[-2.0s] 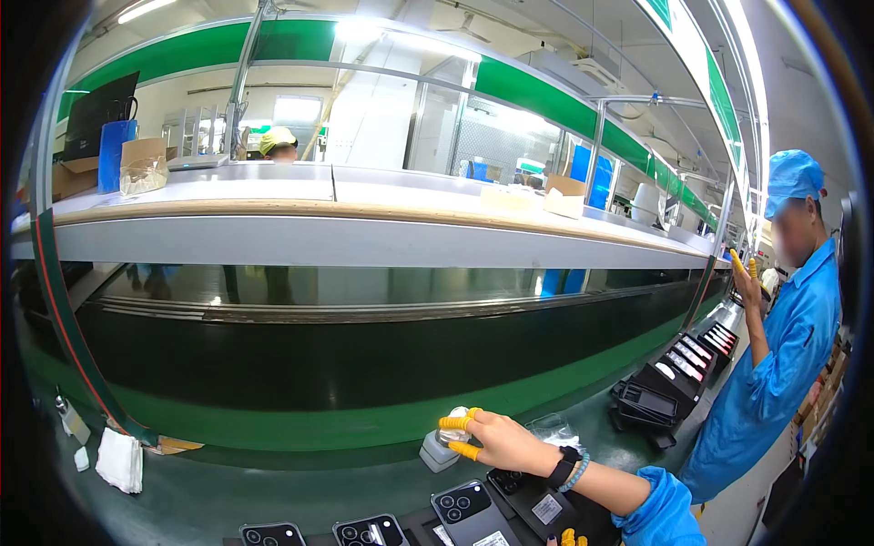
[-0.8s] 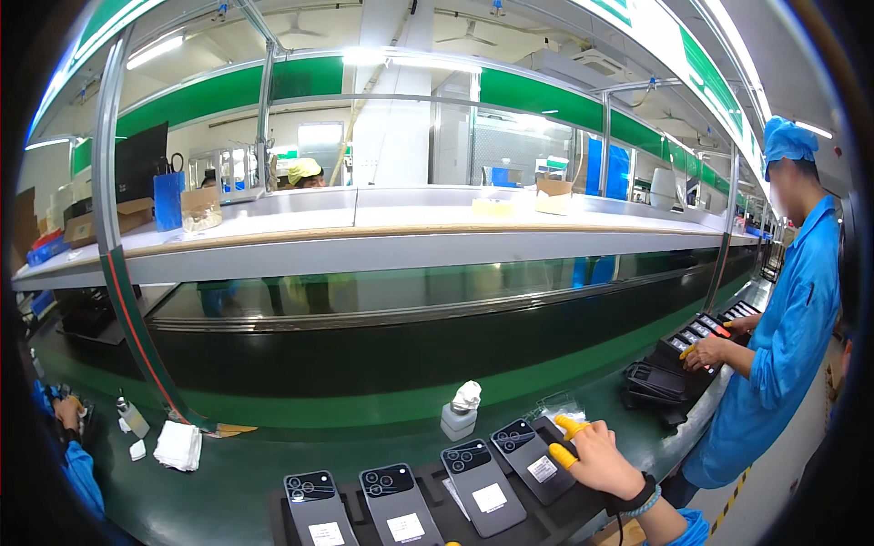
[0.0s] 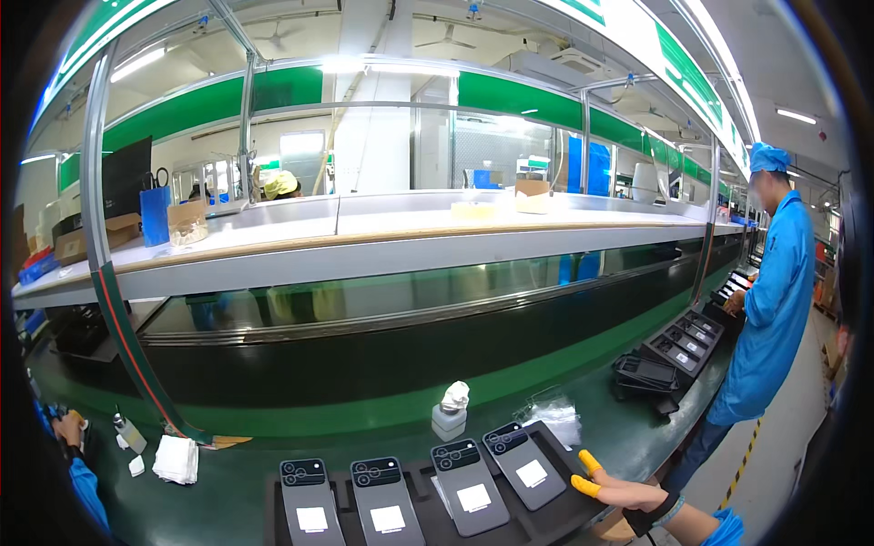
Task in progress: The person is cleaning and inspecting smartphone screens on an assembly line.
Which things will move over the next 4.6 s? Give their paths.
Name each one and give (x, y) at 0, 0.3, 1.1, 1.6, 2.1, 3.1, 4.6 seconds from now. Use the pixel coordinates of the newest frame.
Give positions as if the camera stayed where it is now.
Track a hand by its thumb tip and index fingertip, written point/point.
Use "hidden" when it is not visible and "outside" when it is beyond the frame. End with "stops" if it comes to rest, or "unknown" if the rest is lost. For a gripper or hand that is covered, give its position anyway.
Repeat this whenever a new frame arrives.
black smartphone with printed screen film: (524, 465) (524, 465) (513, 456) (509, 456) (519, 457) (444, 467) (444, 503)
gray smartphone with printed screen film: (468, 487) (468, 487) (456, 476) (455, 473) (451, 462) (425, 471) (428, 506)
left hand: outside (467, 540)/(450, 511) (491, 498)/(462, 480) (493, 495)/(436, 455) (466, 499)/(405, 458) (445, 505)/(398, 457) (413, 479)/(424, 485)
right hand: (579, 473)/(586, 451) (532, 476)/(540, 439) (501, 487)/(519, 431) (499, 481)/(518, 453) (512, 477)/(531, 423) (456, 489)/(455, 434) (441, 465)/(441, 469)

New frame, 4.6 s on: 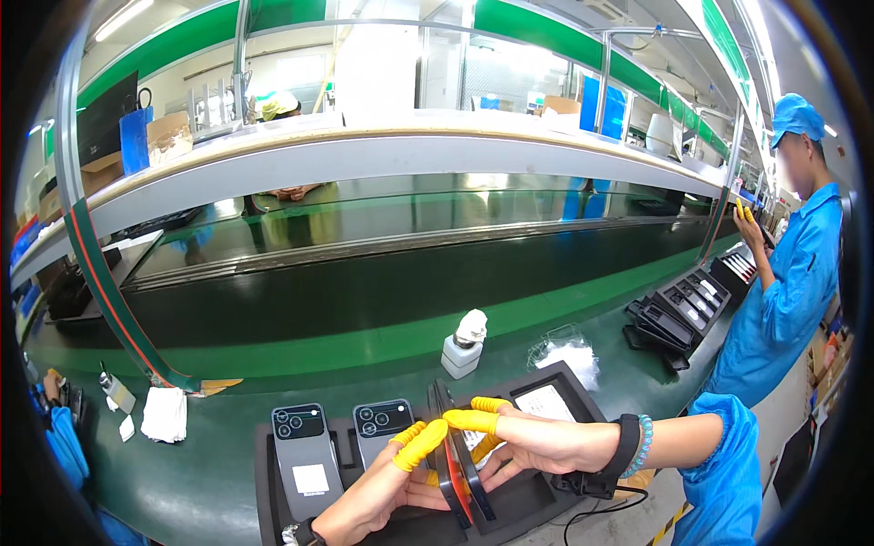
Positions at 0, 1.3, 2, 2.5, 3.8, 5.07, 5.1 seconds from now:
white cleaning cloth: (471, 326) (471, 326) (471, 326) (471, 326) (473, 332) (448, 449) (441, 447)
black smartphone with printed screen film: (467, 457) (468, 459) (470, 443) (546, 402) (437, 412) (417, 408) (418, 408)
gray smartphone with printed screen film: (448, 461) (451, 467) (456, 453) (484, 450) (503, 453) stops
left hand: (434, 430)/(441, 434) (424, 441)/(455, 440) (474, 467)/(435, 427) (513, 466)/(427, 407) (400, 394)/(470, 398) (387, 406)/(466, 401) (389, 404)/(466, 402)
right hand: (469, 413)/(460, 414) (464, 423)/(472, 419) (462, 446)/(486, 394) (543, 411)/(568, 347) (479, 342)/(477, 318) (480, 486)/(467, 459) (466, 491)/(450, 471)

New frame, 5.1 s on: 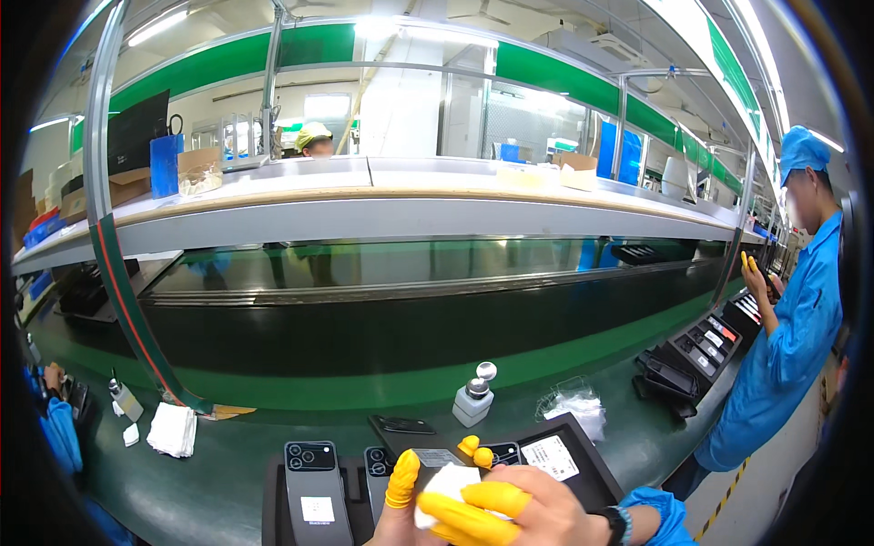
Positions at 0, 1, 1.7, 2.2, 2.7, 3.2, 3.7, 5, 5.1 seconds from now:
white cleaning cloth: (445, 489) (485, 479) (518, 493) (498, 503) (524, 371) (538, 363) (550, 367) (537, 493) (516, 493)
black smartphone with printed screen film: (426, 453) (412, 460) (443, 482) (422, 475) (455, 475) (556, 459) (565, 462) (581, 474) (581, 474)
gray smartphone with printed screen film: (501, 457) (501, 457) (501, 457) (501, 457) (501, 457) (501, 457) (501, 457) (518, 477) (518, 463)
left hand: (400, 448)/(471, 449) (365, 442)/(445, 433) (380, 463)/(475, 439) (382, 472)/(472, 438) (432, 478)/(490, 457) (584, 491)/(544, 478) (563, 471)/(543, 469) (470, 439)/(503, 453) (462, 440)/(501, 460)
right hand: (464, 528)/(451, 509) (494, 492)/(492, 481) (523, 510)/(537, 500) (520, 521)/(522, 503) (527, 374)/(524, 356) (539, 357)/(540, 345) (551, 360)/(552, 349) (541, 511)/(552, 493) (519, 514)/(530, 501)

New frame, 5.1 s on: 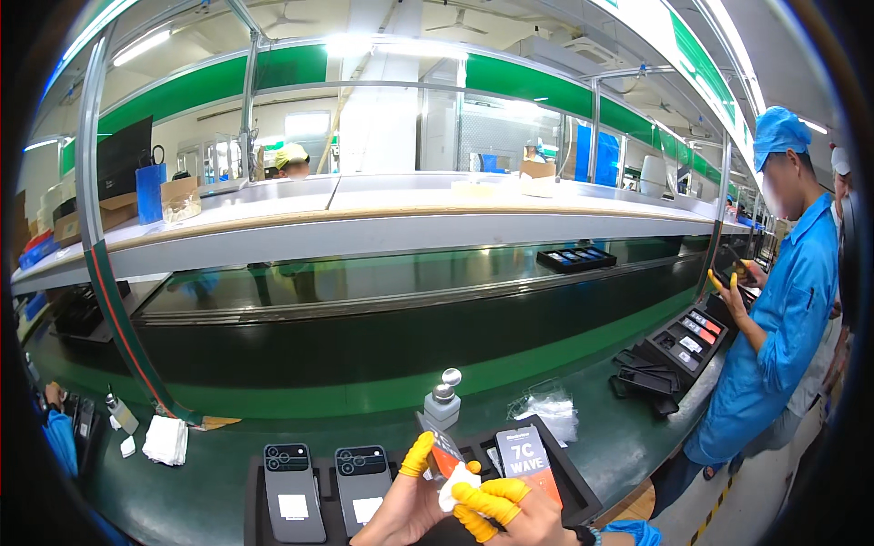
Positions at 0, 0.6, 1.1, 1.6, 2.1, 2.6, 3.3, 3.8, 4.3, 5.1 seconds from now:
white cleaning cloth: (457, 486) (449, 519) (480, 458) (446, 385) stops
black smartphone with printed screen film: (527, 465) (527, 465) (527, 465) (527, 465) (511, 471) (513, 473) (512, 477) (501, 471) (436, 417) (417, 410)
gray smartphone with printed screen film: (445, 455) (423, 454) (368, 439) (454, 474) (461, 483) (450, 485) (457, 483) (435, 486) (383, 450) (378, 438)
left hand: (422, 439)/(461, 458) (382, 450)/(451, 443) (369, 451)/(371, 422) (466, 484)/(426, 457) (473, 503)/(465, 480) (462, 500)/(466, 479) (479, 491)/(480, 467) (457, 494)/(468, 476) (394, 474)/(401, 446) (400, 498)/(399, 462)
right hand: (468, 508)/(472, 495) outside/(464, 541) (487, 477)/(487, 459) (454, 388)/(446, 378) (511, 465)/(542, 426) (512, 479)/(548, 442) (522, 464)/(527, 438) (521, 458)/(520, 439) (487, 409)/(432, 416) (429, 490)/(449, 414)

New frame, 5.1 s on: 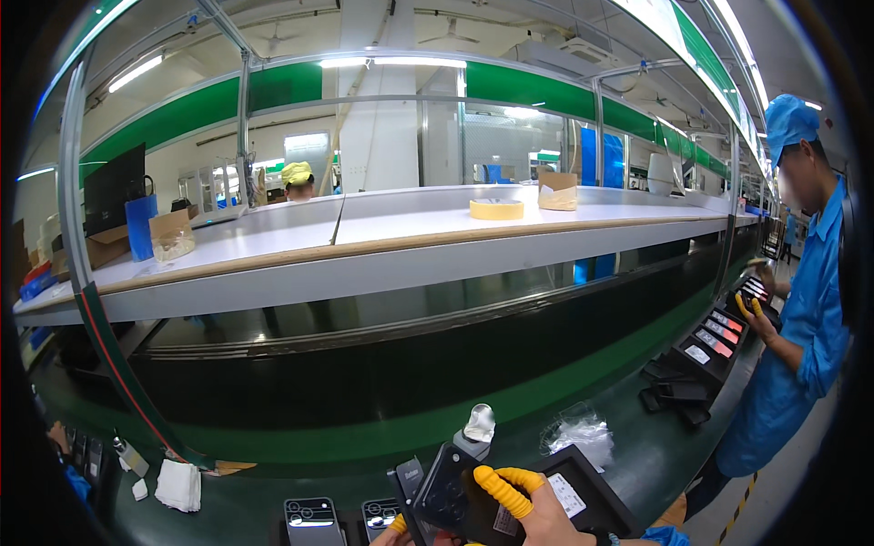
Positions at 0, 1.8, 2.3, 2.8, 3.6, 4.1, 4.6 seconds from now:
black smartphone with printed screen film: (471, 501) (467, 531) outside (481, 517) (462, 544) (468, 545) (516, 532)
gray smartphone with printed screen film: (412, 501) (439, 526) outside (411, 527) (417, 541) (424, 545) (335, 523)
left hand: outside/(434, 514) (441, 538)/(414, 479) outside/(415, 515) outside/(427, 537) outside outside outside/(330, 481)
right hand: outside/(492, 471) outside/(473, 492) outside/(462, 515) (490, 517)/(480, 514) outside outside (555, 458)/(517, 448)

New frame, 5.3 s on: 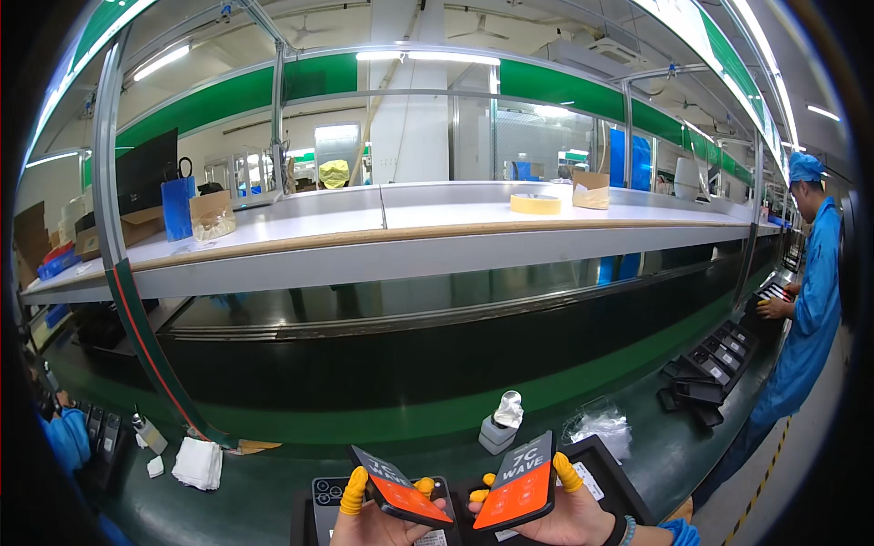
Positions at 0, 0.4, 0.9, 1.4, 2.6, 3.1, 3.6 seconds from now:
white cleaning cloth: (509, 408) (509, 408) (509, 408) (509, 408) (509, 408) (509, 409) (497, 436)
black smartphone with printed screen film: (519, 487) (547, 466) (601, 465) (593, 482) (494, 535) outside hidden
gray smartphone with printed screen film: (400, 491) (451, 501) (521, 499) (496, 498) (515, 514) stops
left hand: (352, 471)/(416, 476) (478, 526)/(462, 495) (550, 520)/(505, 459) (541, 527)/(504, 469) outside outside unknown
right hand: (562, 451)/(493, 479) (583, 436)/(514, 455) (600, 478)/(588, 471) (593, 507)/(596, 469) outside/(545, 516) (515, 429)/(520, 410) (508, 446)/(506, 432)

